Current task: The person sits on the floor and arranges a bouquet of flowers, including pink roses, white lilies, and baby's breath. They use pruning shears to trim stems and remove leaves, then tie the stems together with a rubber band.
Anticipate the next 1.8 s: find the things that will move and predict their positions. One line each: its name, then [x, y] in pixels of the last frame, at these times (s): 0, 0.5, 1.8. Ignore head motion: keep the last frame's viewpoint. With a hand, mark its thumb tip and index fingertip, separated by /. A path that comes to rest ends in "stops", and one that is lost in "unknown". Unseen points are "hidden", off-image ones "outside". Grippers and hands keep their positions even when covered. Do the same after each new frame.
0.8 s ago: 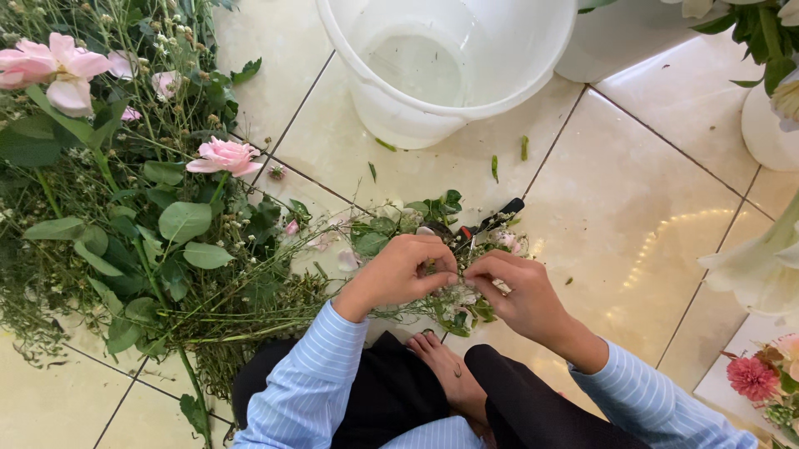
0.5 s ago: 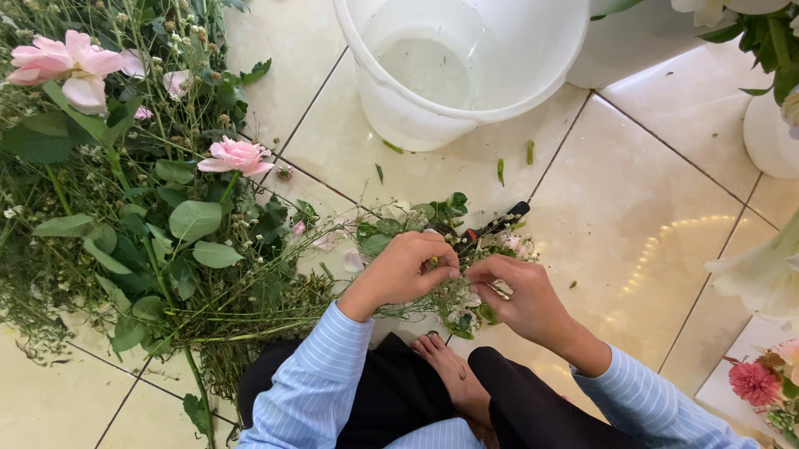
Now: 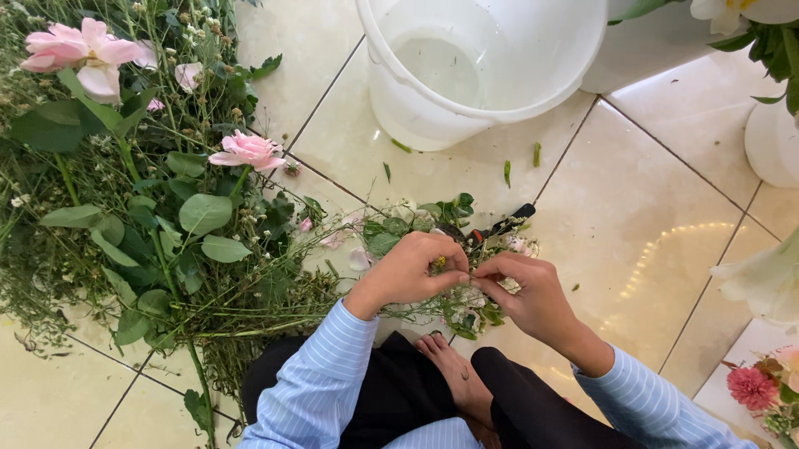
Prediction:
thin sprig of small white flowers: [452, 296] [458, 305] [471, 294]
left hand: [469, 274]/[463, 276] [468, 292]/[458, 293] [485, 269]/[481, 277]
right hand: [477, 281]/[473, 278] [485, 291]/[472, 301] [499, 276]/[489, 281]

